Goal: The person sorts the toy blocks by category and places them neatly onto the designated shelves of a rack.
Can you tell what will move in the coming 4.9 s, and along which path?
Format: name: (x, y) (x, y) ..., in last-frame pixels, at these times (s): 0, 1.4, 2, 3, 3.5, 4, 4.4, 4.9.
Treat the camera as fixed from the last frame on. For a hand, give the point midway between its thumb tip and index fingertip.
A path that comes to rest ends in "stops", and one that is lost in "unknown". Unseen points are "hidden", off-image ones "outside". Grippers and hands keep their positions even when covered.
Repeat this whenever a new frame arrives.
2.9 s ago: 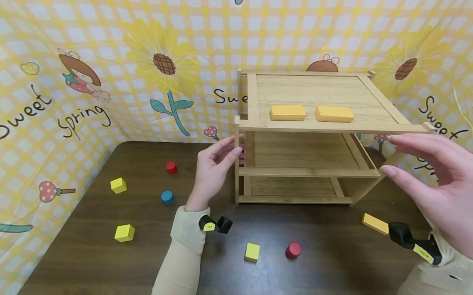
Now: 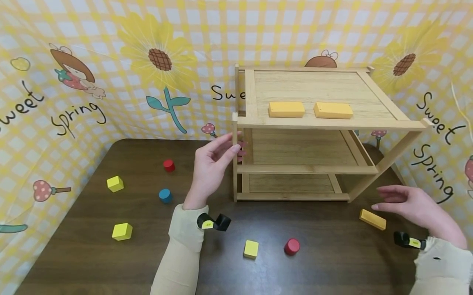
orange-yellow rectangular block: (372, 219) (372, 218) (372, 217) (368, 206) (364, 199) (367, 193) (365, 185) (365, 174)
right hand: (365, 196) (360, 216) (362, 217) (356, 206) (353, 199) (355, 192) (354, 184) (355, 176)

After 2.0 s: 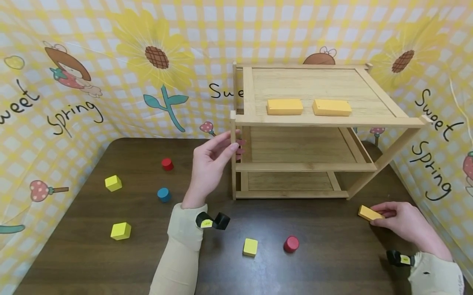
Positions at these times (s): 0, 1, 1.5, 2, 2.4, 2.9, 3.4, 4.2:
orange-yellow rectangular block: (370, 215) (366, 203) (361, 196) (363, 189) (361, 181) (361, 171) (366, 163) (374, 152)
right hand: (361, 214) (355, 203) (351, 197) (354, 190) (353, 182) (354, 174) (359, 166) (369, 155)

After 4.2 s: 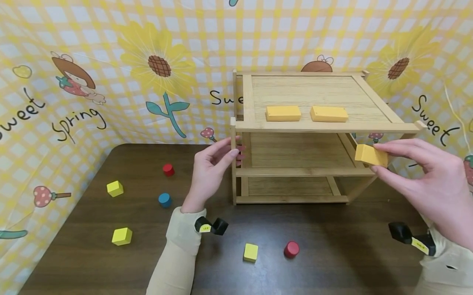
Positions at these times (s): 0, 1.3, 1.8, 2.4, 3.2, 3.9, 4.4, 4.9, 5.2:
orange-yellow rectangular block: (371, 156) (377, 123) (376, 110) (369, 112) stops
right hand: (366, 159) (372, 125) (369, 112) (361, 112) (359, 108) (356, 107) (331, 129) (303, 154) (287, 170)

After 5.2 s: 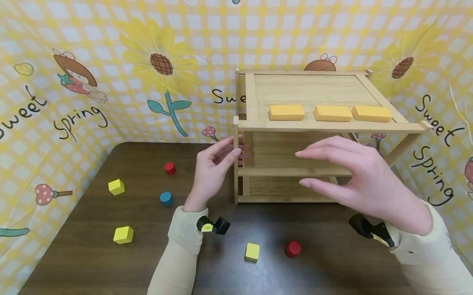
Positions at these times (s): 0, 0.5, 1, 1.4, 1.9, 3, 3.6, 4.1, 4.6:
yellow cube: (252, 252) (252, 252) (252, 252) (252, 252) (252, 252) (252, 253) (251, 253) (251, 249) (254, 241)
right hand: (291, 170) (272, 189) (260, 206) (252, 220) (247, 238) (244, 252) (244, 252) (245, 249) (247, 237)

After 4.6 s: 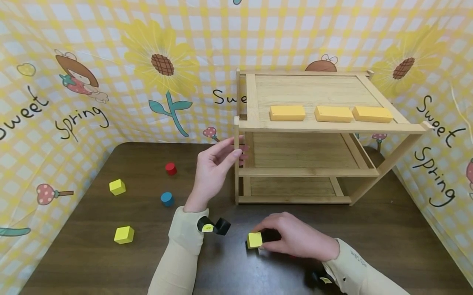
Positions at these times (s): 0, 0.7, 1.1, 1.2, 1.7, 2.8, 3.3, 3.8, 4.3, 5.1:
yellow cube: (254, 241) (263, 214) (265, 207) (266, 206) (270, 199) (275, 184) (276, 177) (275, 168) (274, 160) (274, 159)
right hand: (248, 238) (257, 213) (260, 207) (261, 205) (265, 198) (272, 186) (273, 178) (272, 170) (271, 161) (269, 158)

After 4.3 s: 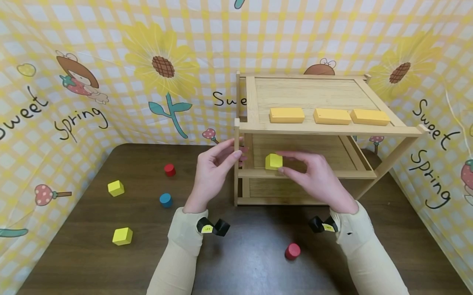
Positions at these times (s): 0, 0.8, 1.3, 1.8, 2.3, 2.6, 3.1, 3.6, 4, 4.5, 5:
left hand: (232, 147) (232, 147) (232, 146) (233, 147) (232, 147) (232, 147) (232, 147) (233, 147) (227, 146) (202, 154) (171, 157)
right hand: (270, 162) (268, 159) (268, 160) (286, 161) (332, 155) (373, 148) (415, 141) (396, 141) (391, 142) stops

